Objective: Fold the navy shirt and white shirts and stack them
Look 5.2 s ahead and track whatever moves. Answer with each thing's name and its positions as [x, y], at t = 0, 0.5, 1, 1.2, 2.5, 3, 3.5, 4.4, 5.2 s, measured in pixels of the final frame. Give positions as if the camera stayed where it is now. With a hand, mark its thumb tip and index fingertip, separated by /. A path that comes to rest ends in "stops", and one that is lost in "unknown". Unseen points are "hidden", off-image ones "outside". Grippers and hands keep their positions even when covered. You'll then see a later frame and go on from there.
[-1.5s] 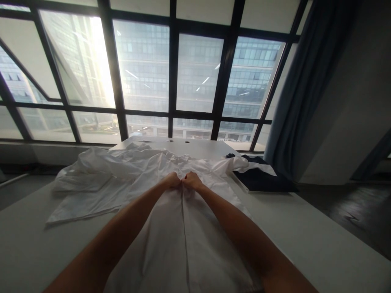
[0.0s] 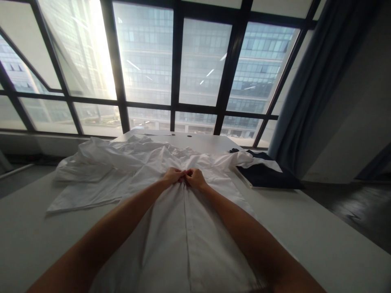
white button-up shirt: [185, 202] [185, 202] [185, 202] [185, 202] [185, 197] [185, 192] [185, 196] [184, 195] [183, 195]
left hand: [186, 171]/[184, 177] [184, 174]/[184, 178] [184, 174]/[181, 179] [184, 175]/[183, 177] [130, 151]/[124, 156] [133, 160]/[133, 158] [162, 169]/[162, 168] [180, 166]/[179, 161] [156, 198]/[155, 193]
right hand: [185, 174]/[185, 176] [186, 174]/[185, 176] [187, 173]/[185, 175] [187, 174]/[185, 179] [239, 155]/[239, 160] unknown

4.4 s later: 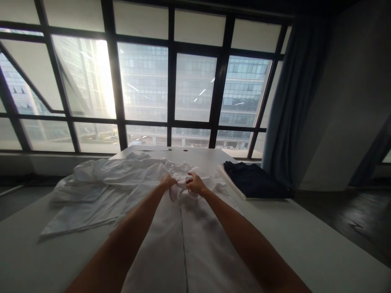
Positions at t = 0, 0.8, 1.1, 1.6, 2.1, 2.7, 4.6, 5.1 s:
left hand: [177, 181]/[175, 176] [154, 214]/[152, 209] [151, 217]/[159, 201] [154, 222]/[160, 204] [175, 234]/[184, 210] [177, 240]/[187, 217] [180, 204]/[182, 190] [161, 195]/[162, 192]
right hand: [186, 187]/[186, 173] [209, 185]/[211, 184] [216, 181]/[216, 181] [199, 178]/[199, 177] [195, 172]/[197, 170] [194, 179]/[195, 174] [209, 178]/[206, 184] [214, 178]/[213, 178]

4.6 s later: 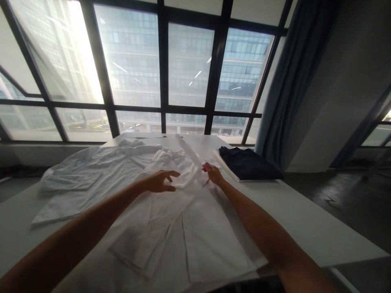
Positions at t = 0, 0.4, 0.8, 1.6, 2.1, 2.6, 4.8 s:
white button-up shirt: [180, 199] [181, 199] [182, 202] [183, 195] [183, 199] [180, 198] [175, 183]
left hand: [175, 188]/[178, 175] [157, 181]/[157, 179] [144, 181]/[152, 182] [165, 159]/[166, 161] [167, 162]/[166, 158] [165, 172]/[162, 167] [160, 143]/[158, 143]
right hand: [205, 163]/[201, 169] [209, 163]/[208, 163] [234, 186]/[232, 189] [223, 206]/[226, 201] [233, 212]/[230, 200] [190, 218]/[183, 192] [199, 145]/[199, 145]

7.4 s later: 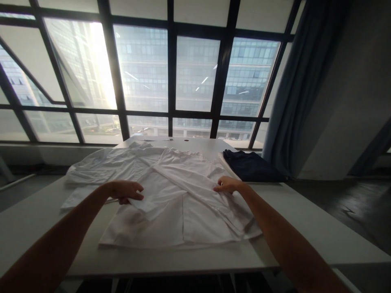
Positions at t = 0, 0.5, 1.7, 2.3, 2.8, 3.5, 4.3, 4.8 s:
white button-up shirt: [182, 189] [183, 191] [174, 182] [180, 188] [184, 190] [187, 191] [197, 193] [193, 191]
left hand: [143, 200]/[141, 199] [161, 196]/[162, 187] [171, 169]/[172, 168] [170, 159]/[168, 156] [149, 176]/[141, 180] [153, 188]/[152, 184] [193, 200]/[190, 199] [181, 198]/[183, 189]
right hand: [212, 192]/[221, 191] [219, 195]/[223, 192] [192, 156]/[196, 154] [195, 154]/[199, 154] [208, 173]/[212, 171] [228, 190]/[234, 192] [229, 191]/[232, 191] [216, 187]/[210, 182]

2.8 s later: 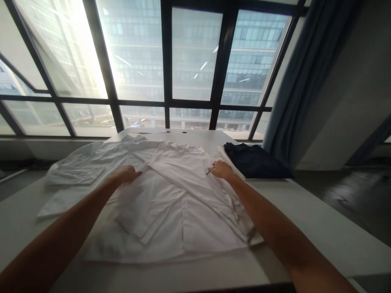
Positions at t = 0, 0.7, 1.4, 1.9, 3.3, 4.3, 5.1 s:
white button-up shirt: [182, 187] [185, 190] [196, 193] [191, 191] [185, 191] [184, 196] [182, 182]
left hand: [143, 172]/[134, 177] [145, 189]/[145, 184] [191, 202]/[189, 199] [178, 199]/[181, 187] [194, 221]/[200, 211] [188, 215]/[194, 199] unknown
right hand: [209, 168]/[212, 165] [231, 187]/[237, 189] [232, 190]/[236, 189] [218, 186]/[211, 179] [199, 207]/[194, 186] [193, 206]/[191, 189] [175, 170]/[174, 164]

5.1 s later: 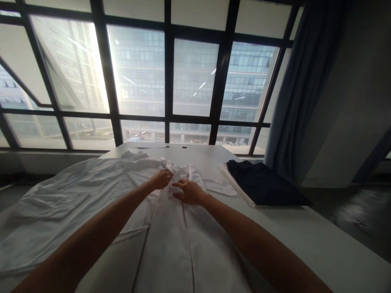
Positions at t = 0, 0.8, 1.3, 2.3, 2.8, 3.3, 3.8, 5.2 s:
white button-up shirt: [182, 210] [182, 211] [185, 214] [185, 208] [184, 211] [183, 209] [184, 198] [185, 212]
right hand: [174, 195]/[173, 187] [172, 197]/[172, 191] [199, 175]/[193, 171] [192, 165]/[192, 162] [188, 172]/[189, 168] [193, 169]/[196, 164] [194, 156]/[199, 150] [193, 220]/[181, 213]

